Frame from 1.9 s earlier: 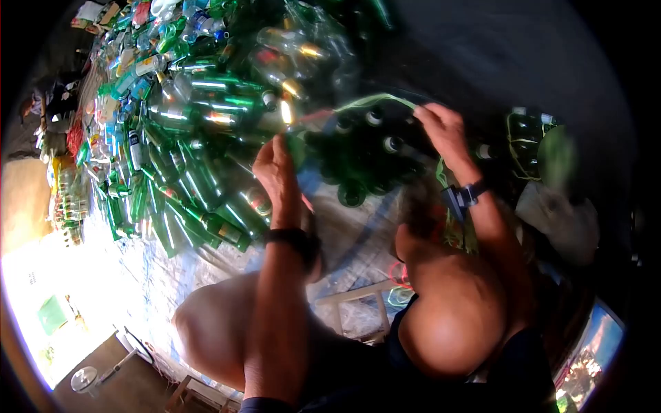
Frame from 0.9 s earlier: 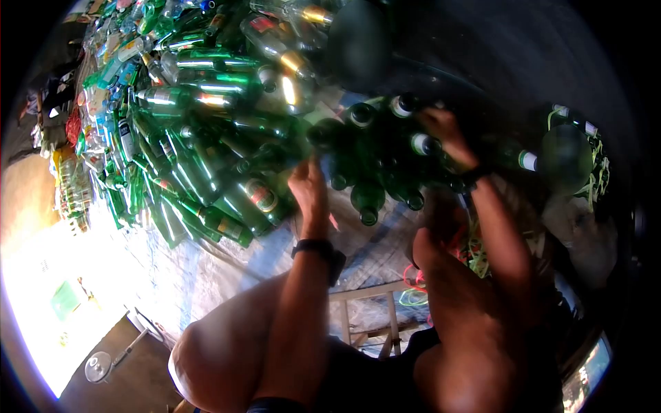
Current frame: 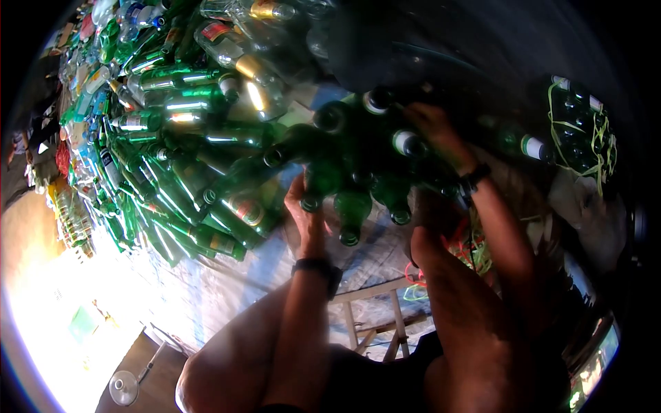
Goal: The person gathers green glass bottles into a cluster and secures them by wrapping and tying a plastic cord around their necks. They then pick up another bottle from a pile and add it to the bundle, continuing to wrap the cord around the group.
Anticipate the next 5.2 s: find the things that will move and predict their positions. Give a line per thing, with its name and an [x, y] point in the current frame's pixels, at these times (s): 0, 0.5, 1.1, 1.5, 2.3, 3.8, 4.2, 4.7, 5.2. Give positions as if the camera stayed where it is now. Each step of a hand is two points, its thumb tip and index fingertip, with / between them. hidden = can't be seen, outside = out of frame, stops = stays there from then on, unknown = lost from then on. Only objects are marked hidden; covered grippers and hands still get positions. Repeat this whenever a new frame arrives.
green and pink plastic cord: [401, 107] [417, 125] [426, 143] [423, 143] [416, 143] [434, 156] [437, 155] [439, 160] [434, 167]
left hand: [315, 169]/[316, 166] [320, 182]/[320, 177] [342, 202]/[337, 192] [342, 204]/[337, 194] [361, 210]/[354, 199] [419, 214]/[415, 201] [420, 203]/[424, 195] [430, 187]/[437, 184] [440, 188]/[446, 187]
right hand: [406, 110]/[400, 115] [438, 141]/[434, 139] [415, 172]/[417, 145] [410, 176]/[413, 146] [412, 176]/[416, 146] [451, 184]/[445, 194] [460, 182]/[453, 192] [468, 202]/[467, 222] [450, 215]/[444, 219]

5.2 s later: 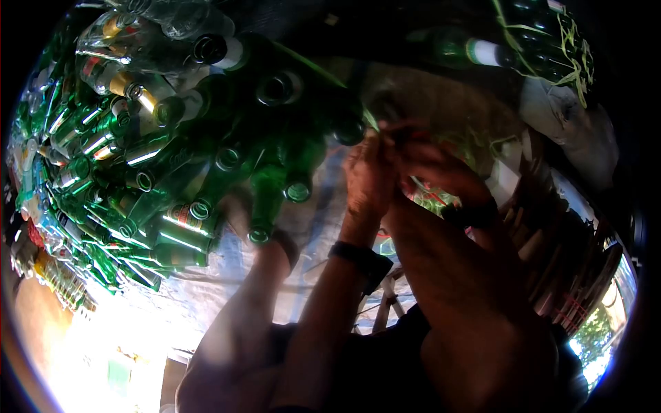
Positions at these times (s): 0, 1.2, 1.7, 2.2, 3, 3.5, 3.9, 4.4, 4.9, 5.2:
green and pink plastic cord: [362, 107] [365, 119] [363, 117] [363, 119] [355, 101] [353, 96] [352, 99] [350, 99] [354, 105] [354, 108]
left hand: [375, 130]/[384, 127] [368, 131]/[364, 128] [364, 131]/[357, 130] [364, 131]/[363, 132] [367, 133]/[365, 127] [361, 117]/[358, 123] [358, 117]/[355, 126] [358, 118]/[356, 131] stops
right hand: [398, 159]/[393, 164] [397, 104]/[399, 125] [410, 89]/[407, 104] [418, 82]/[414, 100] [364, 110]/[360, 105] [366, 104]/[363, 109] [364, 107]/[361, 109] [374, 119]/[367, 114] [374, 119]/[365, 110] [377, 126]/[369, 115]

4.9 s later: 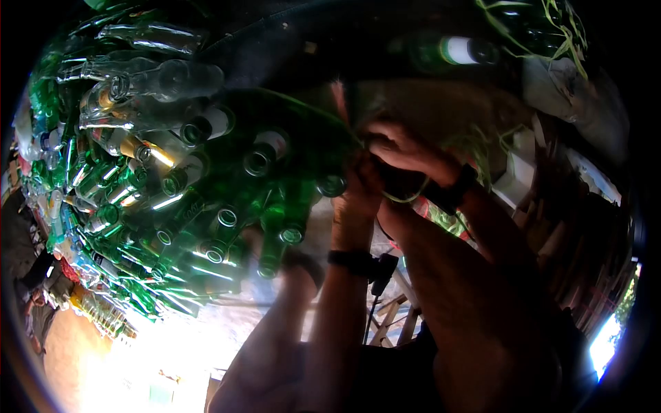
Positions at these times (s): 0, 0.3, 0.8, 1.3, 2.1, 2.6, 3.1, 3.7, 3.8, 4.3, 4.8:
left hand: [355, 143]/[356, 160] [356, 141]/[358, 158] [356, 143]/[361, 161] [357, 143]/[360, 160] [354, 132]/[367, 133] [353, 147]/[351, 161] [353, 152]/[362, 144] [354, 146]/[349, 161] [351, 144]/[347, 156] [345, 151]/[351, 153] [342, 153]/[351, 155]
right hand: [372, 139]/[361, 131] [376, 146]/[366, 136] [390, 144]/[394, 136] [409, 118]/[417, 122] [366, 109]/[367, 120] [348, 99]/[349, 109] [358, 87]/[350, 98] [343, 68]/[341, 91] [334, 67]/[334, 91] [331, 72]/[334, 95] [324, 71]/[326, 92]

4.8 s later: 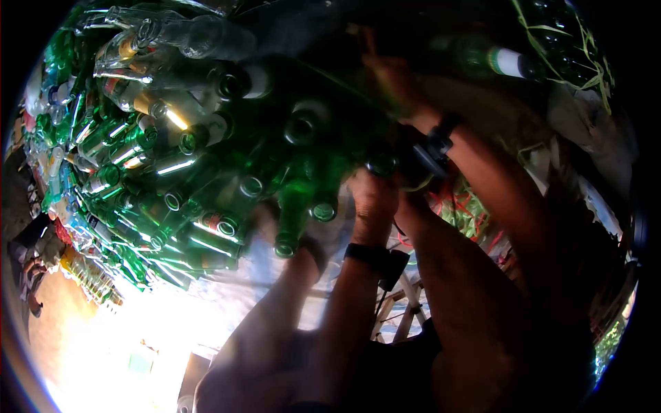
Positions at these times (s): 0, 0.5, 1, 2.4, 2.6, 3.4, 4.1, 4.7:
green and pink plastic cord: [380, 109] [380, 111] [389, 121] [391, 140] [391, 141] [391, 144] stops
left hand: [367, 140]/[376, 143] [382, 147]/[376, 139] [388, 136]/[397, 144] [393, 156]/[394, 149] [389, 152]/[385, 148] [374, 141]/[385, 138] [381, 150]/[385, 148] [379, 150]/[381, 139]
right hand: [364, 54]/[364, 75] [415, 78]/[416, 98] [422, 95]/[417, 110] [385, 132]/[388, 128] [385, 130]/[384, 124] [383, 136]/[386, 140] [383, 135]/[385, 142] [389, 133]/[386, 141]

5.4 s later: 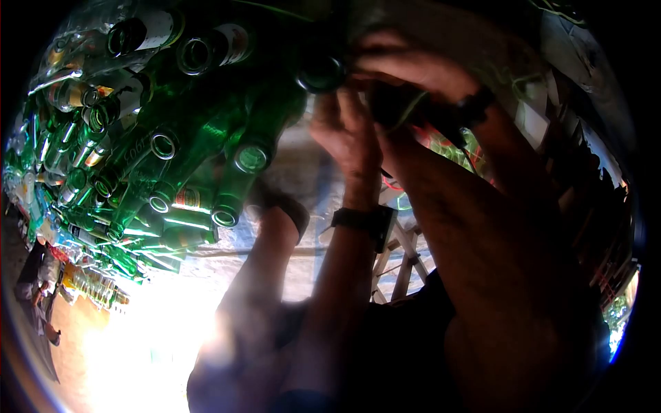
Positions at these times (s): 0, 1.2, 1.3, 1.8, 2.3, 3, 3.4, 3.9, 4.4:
left hand: [346, 75]/[351, 64] [346, 67]/[348, 66] [347, 70]/[350, 67] [347, 61]/[350, 58] [360, 93]/[354, 65] [344, 63]/[346, 56] [343, 69]/[342, 60] [360, 95]/[348, 67] [354, 95]/[342, 71]
right hand: [354, 57]/[351, 62] [359, 58]/[352, 59] [360, 62]/[355, 62] [362, 59]/[357, 56] [364, 62]/[357, 55] [359, 48]/[352, 53] [351, 58]/[356, 67] [351, 46]/[354, 53] [343, 43]/[342, 34]

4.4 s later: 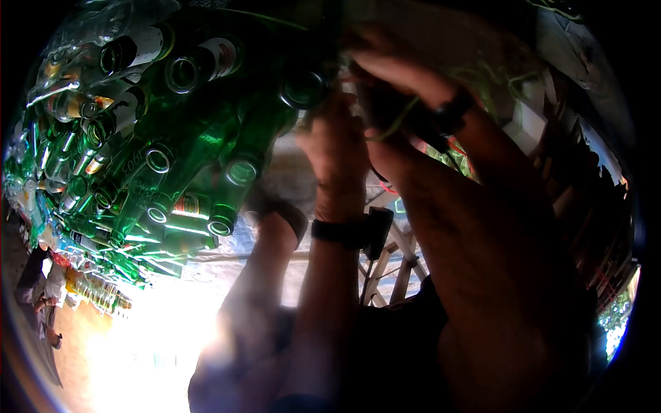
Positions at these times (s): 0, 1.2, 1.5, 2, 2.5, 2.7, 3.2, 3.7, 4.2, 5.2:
green and pink plastic cord: [343, 64] [343, 69] [347, 82] [348, 77] [350, 74] [348, 76] [360, 87] [357, 150] [318, 251] [239, 217]
left hand: [347, 101]/[335, 77] [364, 109]/[355, 90] [358, 95]/[384, 108] [386, 110]/[388, 108] [388, 112]/[385, 118] [386, 123]/[384, 127] [377, 146]/[375, 142] [300, 229]/[292, 206] [279, 186]/[196, 172] [254, 156]/[211, 151]
right hand: [335, 49]/[334, 39] [346, 44]/[335, 41] [356, 73]/[341, 68] [356, 84]/[358, 96] [361, 82]/[371, 96] [365, 84]/[373, 97] [405, 106]/[410, 109] [463, 162]/[469, 146] [173, 349]/[176, 156] unknown

